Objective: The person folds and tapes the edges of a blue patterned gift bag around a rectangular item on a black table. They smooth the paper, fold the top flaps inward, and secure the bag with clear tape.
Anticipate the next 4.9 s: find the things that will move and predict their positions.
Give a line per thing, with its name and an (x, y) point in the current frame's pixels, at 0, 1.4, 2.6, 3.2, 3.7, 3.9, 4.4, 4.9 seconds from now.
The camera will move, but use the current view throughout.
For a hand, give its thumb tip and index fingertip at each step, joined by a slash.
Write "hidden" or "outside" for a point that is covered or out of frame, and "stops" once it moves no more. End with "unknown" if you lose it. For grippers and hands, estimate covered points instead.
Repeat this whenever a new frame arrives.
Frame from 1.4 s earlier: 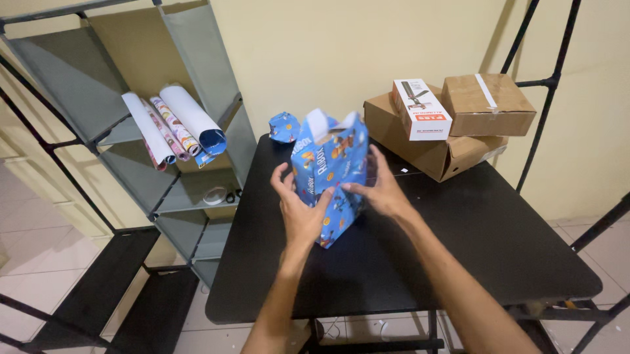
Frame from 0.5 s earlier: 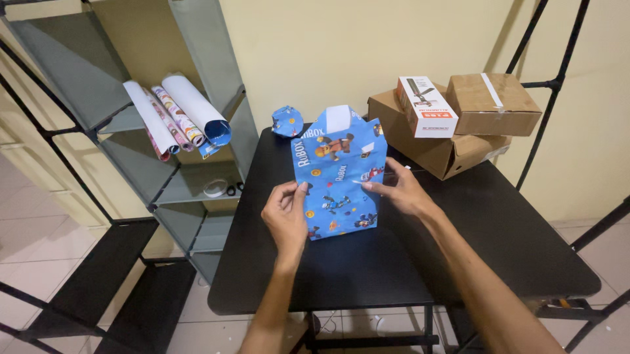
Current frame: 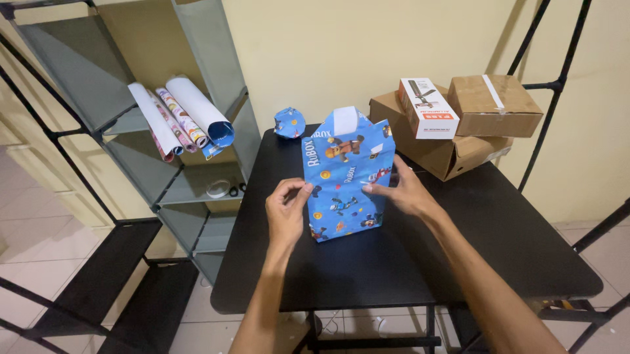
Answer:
left hand: (309, 187)/(308, 187) (311, 183)/(306, 183) (314, 177)/(311, 176) (320, 172)/(311, 160) (317, 171)/(309, 158) (312, 171)/(304, 152) (321, 165)/(314, 154) (321, 162)/(317, 157)
right hand: (366, 190)/(375, 158) (357, 194)/(380, 155) (361, 177)/(387, 165) (378, 163)/(387, 160) (371, 166)/(389, 144) (368, 168)/(389, 142) (373, 164)/(385, 151) (381, 157)/(389, 136)

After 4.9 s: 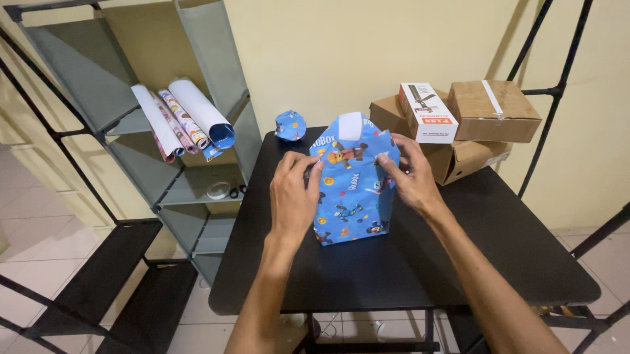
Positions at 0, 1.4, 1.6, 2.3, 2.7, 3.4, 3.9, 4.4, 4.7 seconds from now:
right hand: (381, 159)/(389, 138) (388, 158)/(385, 160) (388, 157)/(384, 161) (381, 155)/(379, 159) (389, 166)/(389, 155) (390, 164)/(386, 160) (391, 165)/(386, 156) (390, 164)/(385, 159) (387, 164)/(387, 162)

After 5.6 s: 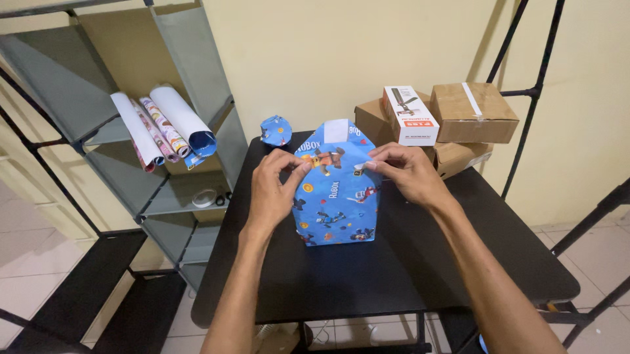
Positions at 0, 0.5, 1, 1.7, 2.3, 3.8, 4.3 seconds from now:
left hand: (310, 165)/(304, 164) (317, 166)/(309, 163) (318, 165)/(311, 159) (321, 162)/(314, 164) (326, 157)/(316, 159) (331, 152)/(323, 159) (329, 149)/(318, 162)
right hand: (371, 165)/(367, 166) (363, 168)/(364, 167) (361, 163)/(362, 169) (361, 157)/(359, 164) (359, 151)/(364, 154) (354, 150)/(357, 158) (354, 158)/(366, 168)

